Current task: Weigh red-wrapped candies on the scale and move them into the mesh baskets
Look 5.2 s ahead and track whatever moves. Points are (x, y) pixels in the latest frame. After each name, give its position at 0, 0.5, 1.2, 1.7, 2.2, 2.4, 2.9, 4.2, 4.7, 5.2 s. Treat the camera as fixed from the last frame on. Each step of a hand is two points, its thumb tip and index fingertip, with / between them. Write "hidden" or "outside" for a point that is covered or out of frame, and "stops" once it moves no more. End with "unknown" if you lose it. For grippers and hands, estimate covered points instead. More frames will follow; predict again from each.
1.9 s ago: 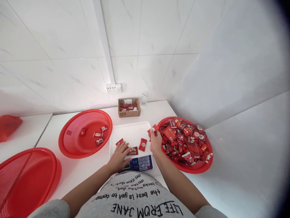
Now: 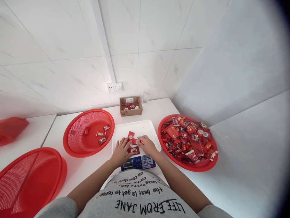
right hand: (139, 142)/(136, 139) (162, 142)/(160, 138) (165, 146)/(168, 142) (164, 145)/(166, 141) (165, 145)/(164, 144) (166, 146)/(163, 144) (166, 145)/(164, 147) (141, 146)/(137, 142) (139, 144)/(136, 137) (138, 145)/(135, 139)

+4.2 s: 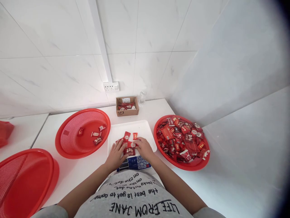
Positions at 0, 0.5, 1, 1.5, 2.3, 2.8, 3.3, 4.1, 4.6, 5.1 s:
red mesh basket: (24, 183) (24, 183) (24, 183) (24, 183) (24, 183) (22, 181) (58, 159) (76, 147) stops
dark red square candy packet: hidden hidden hidden hidden hidden (119, 144) (119, 144) (110, 137) (75, 146) (75, 146)
brown candy packet: (130, 151) (130, 151) (130, 151) (130, 151) (129, 147) (127, 149) (127, 149) (127, 149) (129, 151) (115, 150)
red candy packet with round logo: (127, 136) (127, 136) (127, 136) (128, 134) (125, 136) (124, 137) (124, 137) (124, 137) (125, 135) (113, 138)
red candy packet with round logo: (131, 145) (131, 144) (131, 144) (136, 142) (144, 142) stops
small red and orange candy: (135, 136) (135, 135) (132, 138) (133, 138) (131, 139) (131, 139) (131, 139) (131, 139) (132, 138) (117, 140)
left hand: (127, 154)/(127, 144) (128, 152)/(129, 142) (126, 152)/(129, 141) (130, 150)/(131, 138) (130, 147)/(130, 139) (66, 166)/(49, 162) (92, 152)/(89, 144) (111, 138)/(109, 131) (133, 154)/(134, 139) (130, 139)/(130, 140)
right hand: (137, 147)/(133, 142) (135, 144)/(132, 138) (134, 145)/(131, 139) (139, 144)/(135, 136) (148, 142)/(145, 138) (170, 149)/(168, 145) (166, 149)/(164, 146) (155, 143)/(157, 137) stops

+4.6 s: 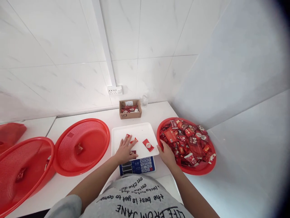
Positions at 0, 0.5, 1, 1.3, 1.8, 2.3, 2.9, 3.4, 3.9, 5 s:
brown candy packet: (133, 153) (119, 152) (106, 152) (99, 151) stops
red candy packet with round logo: (128, 137) (116, 141) (104, 144) (96, 146) stops
red candy packet with round logo: (148, 145) (148, 145) (148, 145) (146, 145) (134, 150) (126, 147) (126, 146) (126, 146) (127, 146) (130, 146)
small red and orange candy: (135, 140) (121, 143) (108, 145) (101, 146) stops
small dark candy: hidden hidden hidden hidden hidden hidden hidden hidden (167, 144) (142, 145)
left hand: (137, 156)/(137, 141) (134, 142)/(134, 142) (104, 141)/(102, 137) (108, 151)/(107, 145) (132, 151)/(132, 145) (126, 145)/(125, 141) (126, 144)/(126, 140) (127, 145)/(126, 140) (128, 146)/(127, 141) (129, 150)/(131, 146)
right hand: (159, 145)/(160, 140) (159, 146)/(161, 140) (155, 147)/(156, 141) (147, 149)/(146, 143) (134, 152)/(132, 147) (166, 147)/(164, 143) (164, 147)/(163, 141) (161, 145)/(160, 142) (165, 147)/(164, 142) (144, 144)/(141, 141)

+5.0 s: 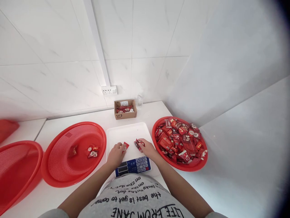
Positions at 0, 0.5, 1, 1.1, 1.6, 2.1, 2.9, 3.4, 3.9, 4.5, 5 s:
red candy packet with round logo: (140, 144) (134, 145) (131, 140) (130, 140) (131, 142) stops
small dark candy: (137, 145) (128, 147) (126, 152) (126, 153) hidden hidden hidden hidden (122, 148) stops
small red and white candy: hidden hidden hidden hidden hidden hidden hidden (160, 144) (137, 140) (139, 148) (139, 149)
left hand: (124, 151)/(126, 146) (127, 151)/(129, 143) (128, 155)/(128, 148) stops
right hand: (139, 143)/(136, 141) (133, 147)/(128, 143) (135, 143)/(132, 137) (134, 145)/(130, 140) (166, 147)/(168, 139) (174, 137)/(171, 137) (159, 145)/(157, 145) (160, 145)/(157, 145) (138, 139)/(137, 139) (139, 146)/(138, 145) (138, 146)/(137, 145)

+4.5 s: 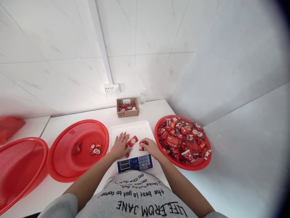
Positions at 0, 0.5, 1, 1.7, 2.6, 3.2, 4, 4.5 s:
red mesh basket: (20, 171) (20, 171) (20, 171) (20, 171) (51, 128) (78, 135) stops
red mesh basket: (78, 150) (78, 150) (78, 150) (80, 149) (5, 175) stops
small red and white candy: (142, 147) (141, 147) (138, 144) (133, 143) stops
left hand: (132, 148)/(129, 136) (130, 145)/(125, 135) (139, 148)/(136, 136) (80, 143)/(65, 139) (43, 155)/(56, 147) (81, 152)/(84, 142) (126, 151)/(125, 140) (115, 139)/(118, 136)
right hand: (141, 144)/(140, 143) (140, 144)/(139, 144) (155, 140)/(154, 136) (158, 144)/(157, 141) stops

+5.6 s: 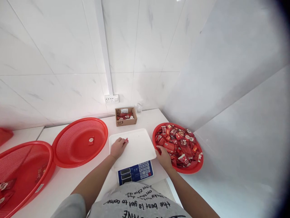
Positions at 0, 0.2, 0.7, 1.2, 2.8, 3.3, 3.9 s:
handful of red candies: hidden hidden hidden hidden hidden (163, 145) (170, 145)
left hand: (126, 142)/(125, 144) (104, 137)/(103, 139) (100, 149)/(98, 147) (103, 148)/(101, 147) (123, 151)/(122, 148) (123, 152)/(123, 149) (124, 154)/(124, 150)
right hand: (156, 150)/(156, 147) (160, 147)/(159, 145) (165, 151)/(163, 147) (160, 148)/(159, 141) unknown

